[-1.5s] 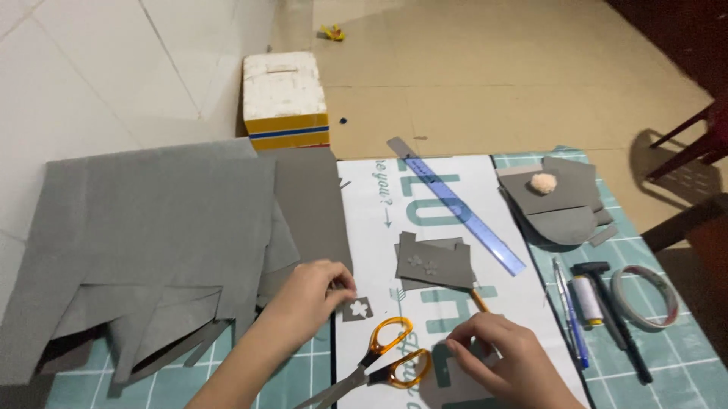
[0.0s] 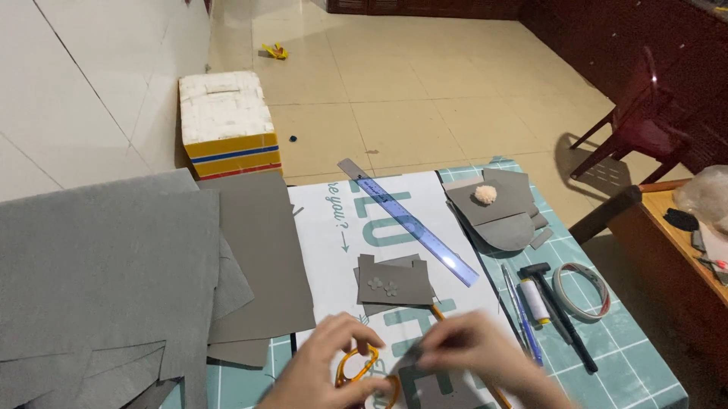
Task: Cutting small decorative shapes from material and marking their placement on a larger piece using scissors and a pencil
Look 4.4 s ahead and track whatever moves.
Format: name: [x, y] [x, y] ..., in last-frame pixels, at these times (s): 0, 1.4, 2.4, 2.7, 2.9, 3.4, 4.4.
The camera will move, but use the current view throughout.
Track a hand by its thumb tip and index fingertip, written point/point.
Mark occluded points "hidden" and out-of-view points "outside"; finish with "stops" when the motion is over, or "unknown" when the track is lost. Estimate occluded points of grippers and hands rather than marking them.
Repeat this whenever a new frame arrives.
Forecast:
orange-handled scissors: [353, 384] outside stops
L-shaped grey material offcut: hidden hidden hidden hidden hidden [243, 252] [514, 336]
large folded grey sheet: [102, 290] [102, 290] [41, 315] [43, 312] [51, 310] [76, 293] [78, 290]
left hand: [392, 382]/[383, 351] [203, 348]/[180, 328] [200, 298]/[207, 292] [206, 312]/[216, 308] [235, 322]/[231, 315] [166, 306]/[178, 288] [256, 340]/[241, 297]
right hand: [423, 366]/[426, 359] [462, 331]/[459, 327] [348, 361]/[356, 370] [287, 315]/[285, 303] [282, 300]/[299, 274] [254, 257]/[250, 272] [528, 253]/[485, 264]

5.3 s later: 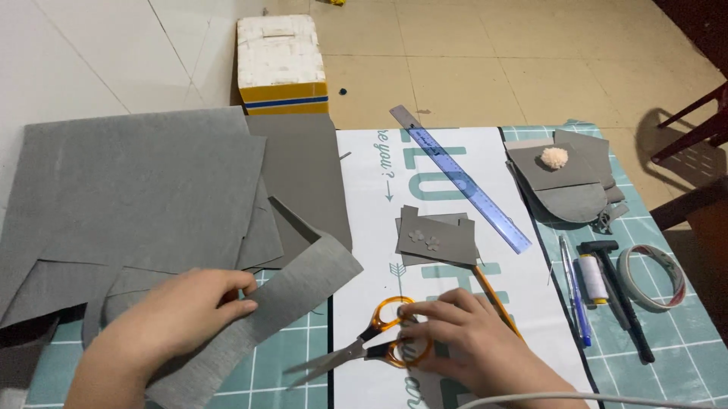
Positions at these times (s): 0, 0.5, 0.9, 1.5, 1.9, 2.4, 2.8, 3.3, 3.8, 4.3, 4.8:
orange-handled scissors: [364, 345] [430, 385] [417, 366] [584, 270] [530, 251] [523, 240] stops
orange pencil: [506, 315] [506, 315] [506, 315] [506, 315] [506, 315] [506, 315] [506, 315] [506, 315] [506, 315] [513, 320] [582, 320]
L-shaped grey material offcut: [267, 312] [286, 292] [291, 290] [289, 290] [285, 317] [274, 318] [274, 318] [274, 318] [274, 318] [256, 327] [265, 348]
left hand: [256, 304]/[236, 315] [317, 271]/[307, 259] [312, 265]/[309, 258] [309, 266]/[311, 260] [325, 293]/[328, 285] [415, 242]/[414, 221] [418, 235]/[414, 229] [416, 230]/[411, 226] [387, 200]/[392, 198] [345, 322]/[344, 287] [378, 343]/[386, 300]
right hand: [412, 363]/[398, 334] outside/[474, 387] outside/[447, 363] [612, 313]/[622, 292] [557, 305]/[554, 295] [443, 252]/[443, 237] [427, 250]/[438, 238] [425, 246]/[434, 234] [503, 234]/[506, 247] [504, 317]/[509, 310] [580, 287]/[574, 280]

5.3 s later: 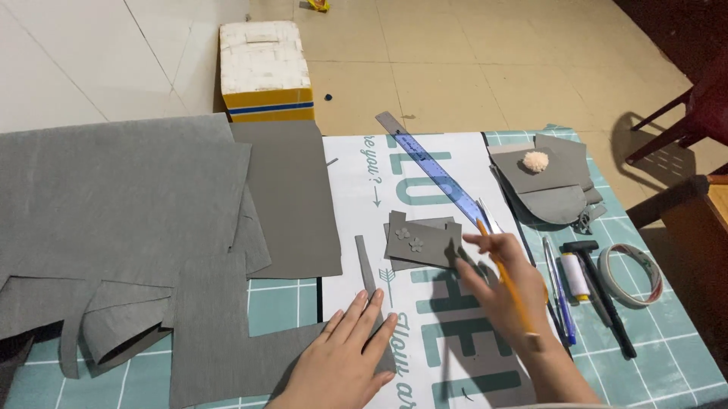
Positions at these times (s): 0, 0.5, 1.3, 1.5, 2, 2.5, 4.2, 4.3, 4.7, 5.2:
orange pencil: [508, 284] [472, 262] [516, 275] [536, 277] [519, 287] [455, 306] [452, 294] [458, 292] [519, 249] [458, 269]
L-shaped grey material offcut: [267, 364] [267, 364] [267, 364] [267, 364] [267, 364] [267, 364] [267, 364] [267, 364] [245, 332] [249, 313]
left hand: [392, 378]/[397, 316] [391, 360]/[393, 303] [389, 350]/[386, 295] [389, 349]/[384, 296] [394, 355]/[386, 305] [408, 385]/[403, 346] unknown
right hand: [460, 265]/[482, 256] [437, 262]/[466, 237] [490, 236]/[475, 243] [507, 240]/[491, 220] [470, 243]/[455, 251] [391, 289]/[399, 287] [380, 277]/[395, 298] [389, 274]/[400, 295] [471, 216]/[469, 220] [420, 260]/[427, 240]

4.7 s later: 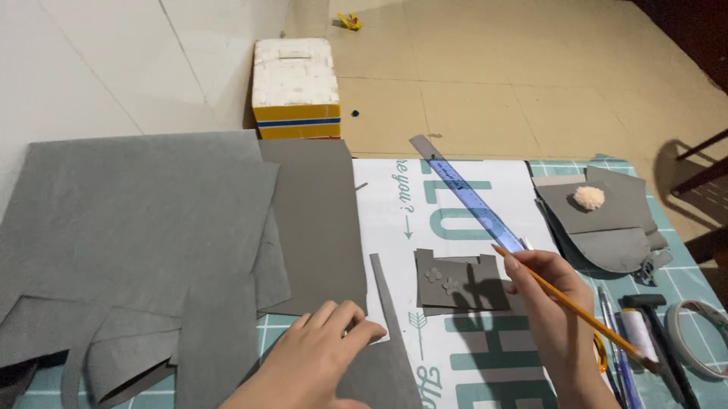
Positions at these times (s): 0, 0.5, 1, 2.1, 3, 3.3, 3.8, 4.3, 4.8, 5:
orange pencil: [574, 307] [495, 322] [498, 321] [512, 319] [529, 317] [581, 304] [582, 298] [591, 295] [559, 324] [515, 351]
left hand: outside/[383, 338] [390, 351]/[399, 312] [428, 344]/[433, 301] [435, 280]/[433, 263] outside/[381, 334] outside/[381, 342] stops
right hand: [513, 260]/[509, 263] [450, 303]/[458, 281] [452, 304]/[460, 282] [462, 291]/[469, 274] [481, 275]/[461, 285] [511, 267]/[502, 300] [523, 255]/[509, 289] [531, 254]/[515, 299] [477, 289]/[498, 296] [425, 343]/[433, 339]

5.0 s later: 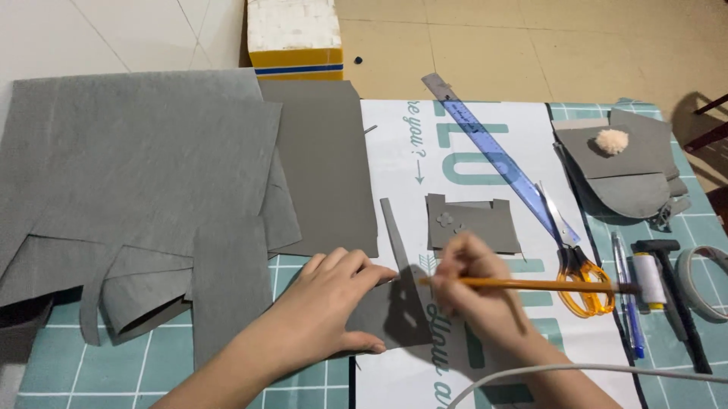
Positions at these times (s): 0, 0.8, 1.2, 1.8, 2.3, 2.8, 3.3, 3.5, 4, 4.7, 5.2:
orange pencil: [530, 284] [515, 296] [550, 289] [534, 286] [580, 256] [613, 245] [590, 257] [573, 257] [590, 254] [525, 274] [501, 299]
left hand: [384, 353]/[394, 281] [381, 347]/[390, 276] [381, 345]/[391, 276] [385, 318]/[392, 276] [384, 314]/[391, 276] [383, 314]/[392, 275] [384, 312]/[392, 276] [385, 312]/[392, 274] [384, 314]/[391, 275] [378, 346]/[394, 275] [370, 347]/[373, 289]
right hand: [438, 278]/[446, 274] [422, 274]/[444, 311] [453, 252]/[465, 287] [466, 246]/[470, 245] [522, 224]/[512, 227] [528, 231]/[530, 247] [528, 225]/[517, 225] [517, 223]/[506, 219] [534, 226]/[521, 227] [437, 252]/[441, 264] [414, 272]/[435, 276]

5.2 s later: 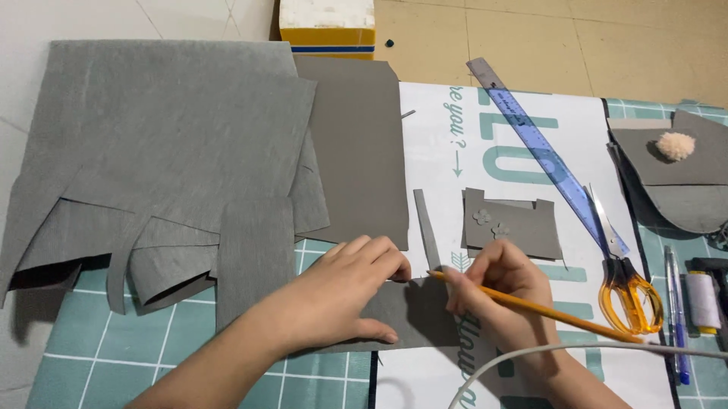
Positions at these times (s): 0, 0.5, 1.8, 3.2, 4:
orange pencil: [546, 311] [523, 328] [542, 328] [533, 320] [461, 328]
left hand: [394, 345]/[402, 285] [402, 341]/[400, 285] [400, 340]/[402, 288] [401, 341]/[401, 286] [399, 289]/[407, 284]
right hand: [449, 272]/[471, 278] [439, 295]/[455, 290] [448, 287]/[470, 294] [442, 285]/[477, 310] [444, 287]/[432, 289]

